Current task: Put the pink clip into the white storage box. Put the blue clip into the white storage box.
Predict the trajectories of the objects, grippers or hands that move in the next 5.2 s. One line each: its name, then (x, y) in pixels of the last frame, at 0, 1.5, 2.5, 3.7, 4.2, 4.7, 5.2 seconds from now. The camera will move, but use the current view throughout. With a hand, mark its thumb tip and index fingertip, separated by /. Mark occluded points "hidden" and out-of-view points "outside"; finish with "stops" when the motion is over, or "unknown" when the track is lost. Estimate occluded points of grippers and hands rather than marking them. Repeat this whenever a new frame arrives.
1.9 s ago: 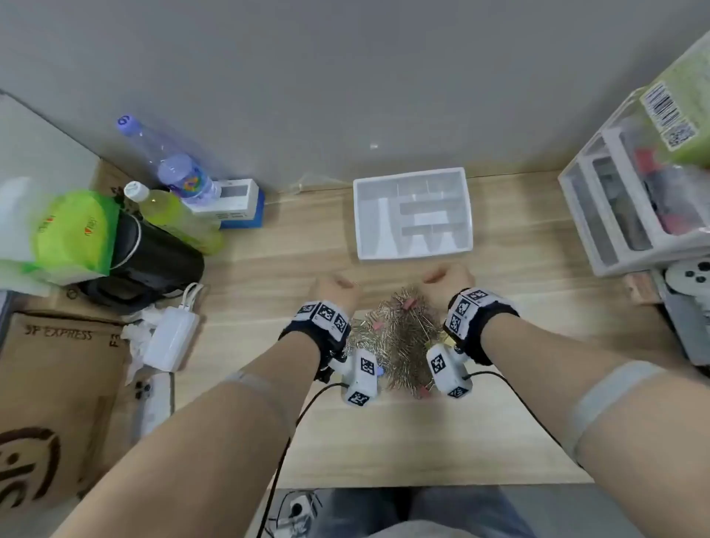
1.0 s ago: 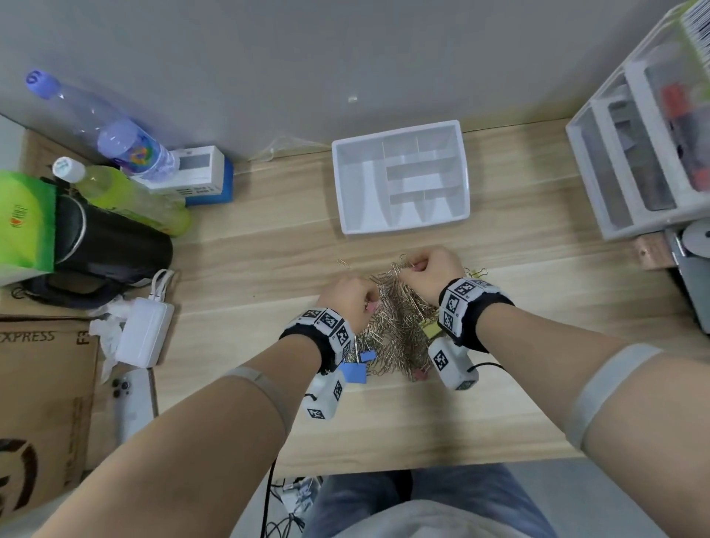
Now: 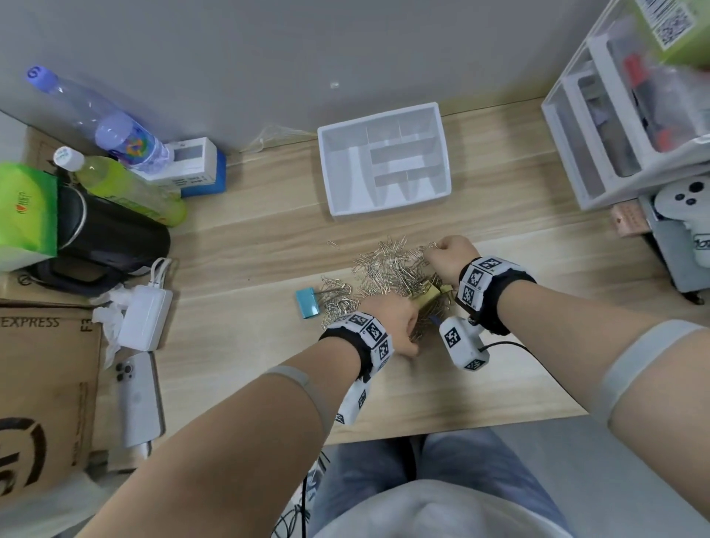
left hand: (415, 349)/(403, 337) (395, 237)/(399, 213) (357, 223)/(357, 218) (369, 325)/(356, 316) (360, 327)/(357, 326) (357, 332)/(356, 326) (348, 324)/(350, 328)
right hand: (428, 254)/(433, 260) (392, 214)/(385, 225) (380, 187)/(378, 185) (420, 311)/(428, 300) (432, 319)/(446, 314) (433, 319)/(446, 318) (434, 321)/(452, 308)

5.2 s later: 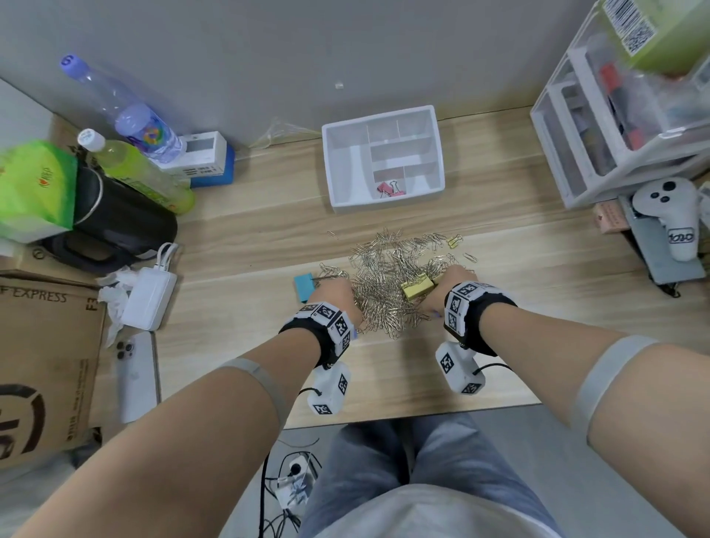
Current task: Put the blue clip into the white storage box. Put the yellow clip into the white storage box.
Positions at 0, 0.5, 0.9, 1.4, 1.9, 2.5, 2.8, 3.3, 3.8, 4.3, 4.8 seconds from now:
small blue binder clip: hidden hidden hidden hidden (395, 262) (410, 207) (415, 184) (425, 185) stops
small yellow binder clip: (454, 242) (454, 242) (454, 242) (454, 242) (454, 242) (454, 242) (454, 242) (454, 242) (454, 242) (459, 253) (464, 264)
left hand: (343, 307)/(345, 309) (345, 302)/(341, 303) (354, 303)/(352, 307) (366, 292)/(369, 293) (392, 248)/(392, 251) (390, 211)/(377, 232) (369, 221)/(367, 229) (378, 235)/(379, 238) (422, 272)/(423, 264) (438, 284)/(436, 275) (440, 287)/(433, 279)
right hand: (425, 306)/(442, 292) (435, 298)/(454, 285) (442, 302)/(449, 294) (446, 290)/(449, 287) (402, 258)/(397, 249) (417, 194)/(415, 189) (429, 171)/(419, 172) (446, 196)/(439, 196) (455, 252)/(447, 249) (458, 263)/(451, 256) (463, 266)/(459, 253)

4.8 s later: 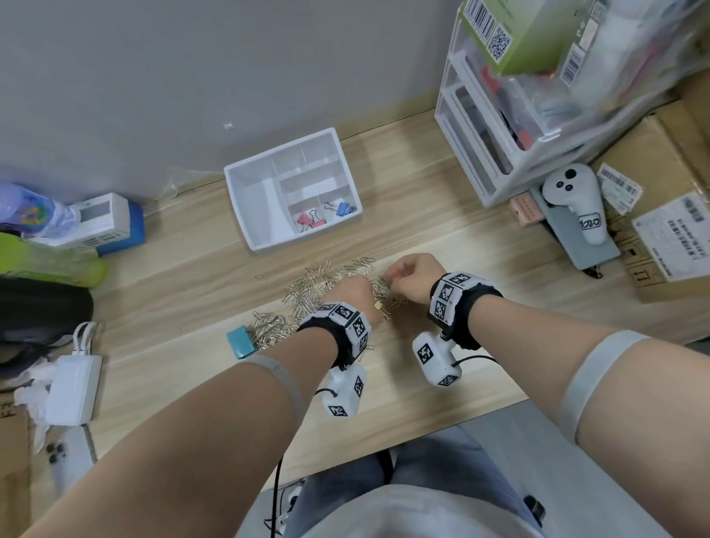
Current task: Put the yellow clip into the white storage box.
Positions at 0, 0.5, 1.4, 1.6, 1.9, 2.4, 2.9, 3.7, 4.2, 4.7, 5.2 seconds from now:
small yellow binder clip: (378, 304) hidden hidden hidden hidden (265, 247) (272, 250) hidden hidden hidden (277, 167)
left hand: (377, 314)/(369, 307) (365, 304)/(359, 304) (294, 244)/(293, 242) (289, 241)/(292, 240) (286, 252)/(284, 259) (279, 261)/(280, 258) (283, 265)/(282, 275) (296, 255)/(303, 258) (281, 211)/(274, 224) (263, 222)/(259, 229) (262, 232)/(259, 240)
right hand: (394, 290)/(386, 279) (363, 287)/(359, 287) (300, 232)/(297, 225) (298, 218)/(298, 216) (318, 235)/(321, 241) (315, 260)/(318, 264) (322, 255)/(322, 264) (315, 251)/(319, 261) (290, 208)/(284, 211) (281, 158)/(275, 165) (282, 165)/(280, 160)

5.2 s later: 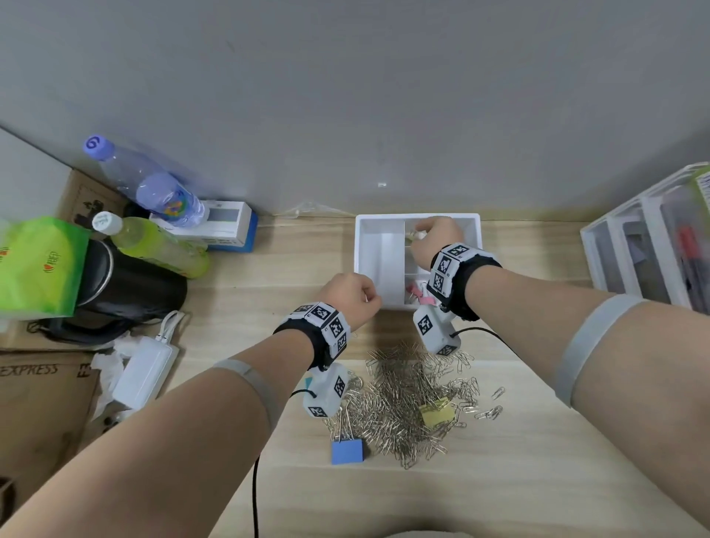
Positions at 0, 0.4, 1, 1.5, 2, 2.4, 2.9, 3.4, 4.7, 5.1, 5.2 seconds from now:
large yellow binder clip: (437, 413) (437, 413) (437, 413) (433, 410) (428, 407) (432, 405) (434, 398) (433, 403) (350, 413) (308, 413) (303, 412)
large blue binder clip: (347, 450) (347, 450) (347, 450) (347, 450) (347, 450) (360, 443) (371, 425) (373, 418) (336, 427) (285, 427) (277, 427)
teal binder clip: (316, 398) (316, 398) (316, 398) (316, 398) (316, 398) hidden hidden hidden hidden hidden (316, 413)
left hand: (378, 296)/(373, 305) (346, 353)/(335, 359) (352, 413)/(339, 413) (359, 429)/(340, 432) (355, 433)/(345, 435) (372, 409)/(352, 429) (381, 393)/(371, 399) (397, 394)/(383, 394) (361, 390)/(355, 407) (316, 401)/(310, 398) (307, 404)/(304, 402)
right hand: (420, 239)/(416, 230) (417, 306)/(411, 302) (412, 416)/(433, 394) (420, 429)/(433, 379) (414, 412)/(408, 379) (439, 411)/(414, 379) (424, 393)/(415, 404) (413, 397)/(419, 405) (342, 422)/(342, 402) (327, 388)/(328, 385) (341, 390)/(330, 388)

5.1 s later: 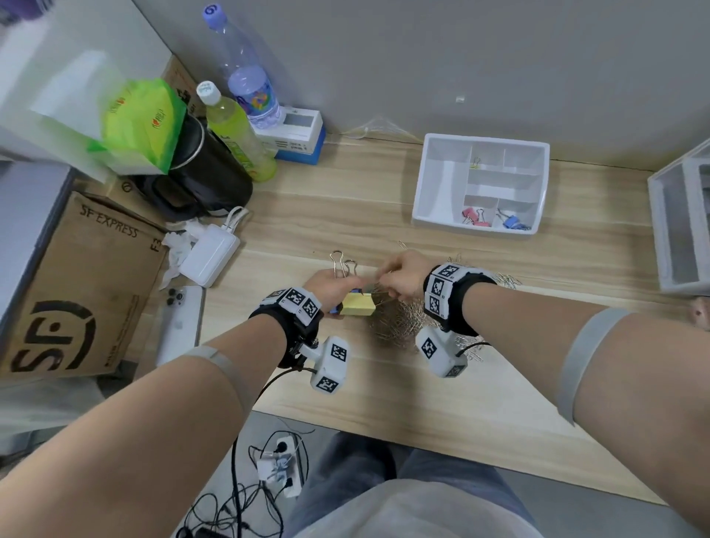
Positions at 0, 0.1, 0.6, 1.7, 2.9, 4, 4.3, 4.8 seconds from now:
large yellow binder clip: (357, 304) (352, 304) (344, 316) (428, 250) (452, 236) (490, 180) (515, 158) (513, 163)
large blue binder clip: (336, 310) (328, 310) (322, 316) (413, 237) (440, 221) (455, 190) (488, 176) (505, 175)
teal binder clip: hidden (367, 300) (364, 305) (430, 213) (508, 193) (517, 195) stops
left hand: (374, 281)/(361, 290) (363, 286)/(355, 292) (351, 294)/(344, 300) (439, 223)/(422, 229) (458, 210)/(444, 217) (450, 176)/(452, 177) (485, 161)/(489, 166) (494, 169)/(497, 173)
right hand: (380, 280)/(380, 280) (391, 287)/(380, 285) (391, 300)/(375, 293) (455, 202)/(454, 213) (526, 172)/(531, 178) (499, 159)/(506, 164) (522, 137)/(524, 143) (519, 145)/(512, 154)

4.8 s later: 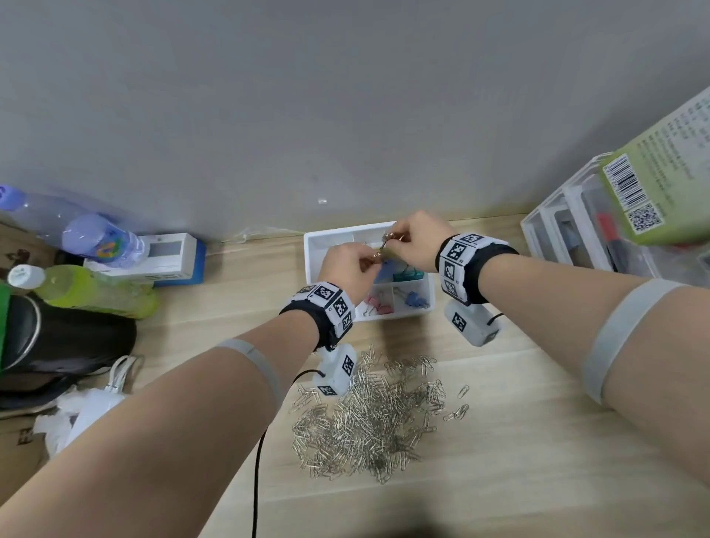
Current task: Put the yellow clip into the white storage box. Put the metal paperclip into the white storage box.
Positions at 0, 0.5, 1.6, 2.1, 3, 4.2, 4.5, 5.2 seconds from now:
large yellow binder clip: (389, 254) (386, 268) (388, 272) stops
large blue binder clip: (384, 272) (381, 279) hidden (373, 286) stops
pile of metal paperclips: (367, 417) (367, 417) (367, 417) (367, 417) (367, 417) (358, 416) (357, 410) (356, 390)
left hand: (374, 265)/(379, 266) (370, 275)/(376, 278) (318, 339)/(316, 321) (316, 422)/(300, 366) (333, 426)/(318, 376) (352, 475)/(330, 394) (351, 441)/(344, 395) (340, 412)/(343, 392)
right hand: (388, 241)/(385, 247) (396, 260)/(389, 268) (396, 286)/(389, 261) (395, 387)/(396, 344) (392, 424)/(389, 358) (376, 479)/(361, 379) (362, 447)/(350, 390) (356, 411)/(345, 400)

